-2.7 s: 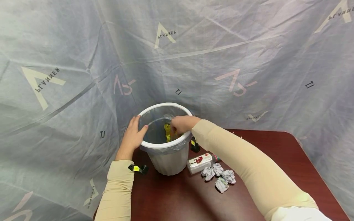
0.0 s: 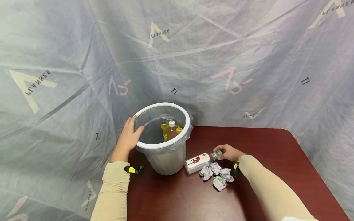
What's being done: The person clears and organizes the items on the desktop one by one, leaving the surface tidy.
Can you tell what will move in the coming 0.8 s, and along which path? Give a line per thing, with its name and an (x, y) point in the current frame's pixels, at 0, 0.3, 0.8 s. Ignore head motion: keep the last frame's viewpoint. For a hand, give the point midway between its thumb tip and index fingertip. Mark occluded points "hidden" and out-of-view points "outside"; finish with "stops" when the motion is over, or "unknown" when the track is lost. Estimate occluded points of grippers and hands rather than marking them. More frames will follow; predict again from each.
clear bottle with white and red label: (202, 161) (203, 159) (212, 134)
right hand: (217, 155) (219, 153) (229, 129)

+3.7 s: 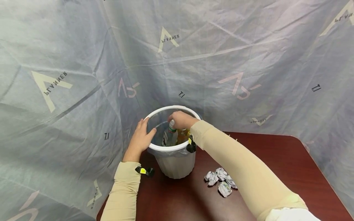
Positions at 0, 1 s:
right hand: (171, 125) (180, 112)

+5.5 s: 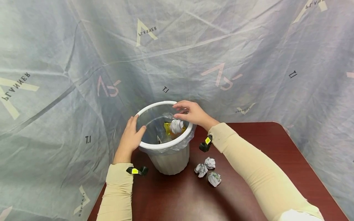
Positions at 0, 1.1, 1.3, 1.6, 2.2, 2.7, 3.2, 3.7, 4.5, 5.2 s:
crumpled paper ball: (210, 163) (210, 163) (210, 163) (210, 163) (210, 162) (212, 155) (214, 135) (206, 110) (179, 108) (166, 132)
right hand: (175, 112) (207, 138) (208, 146) (210, 155) (208, 163) (211, 155) (213, 135) (205, 110) (177, 108) (173, 111)

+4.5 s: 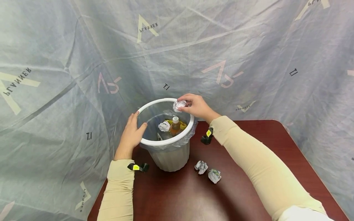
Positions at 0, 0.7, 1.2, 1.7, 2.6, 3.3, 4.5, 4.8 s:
crumpled paper ball: (180, 106) (167, 129) hidden hidden hidden hidden hidden hidden
crumpled paper ball: (201, 167) (201, 167) (201, 167) (201, 167) (201, 166) (207, 147) (185, 108) (181, 112)
right hand: (178, 105) (174, 108) (201, 105) (203, 133) (198, 163) (206, 143) (184, 103) (179, 107)

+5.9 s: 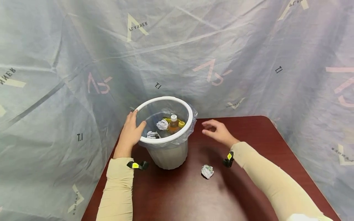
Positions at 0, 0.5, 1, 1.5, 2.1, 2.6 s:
crumpled paper ball with green marks: (207, 171) (207, 171) (207, 171) (208, 163) (215, 122) (209, 97)
right hand: (204, 128) (205, 153) (206, 168) (207, 160) (215, 119) (210, 94)

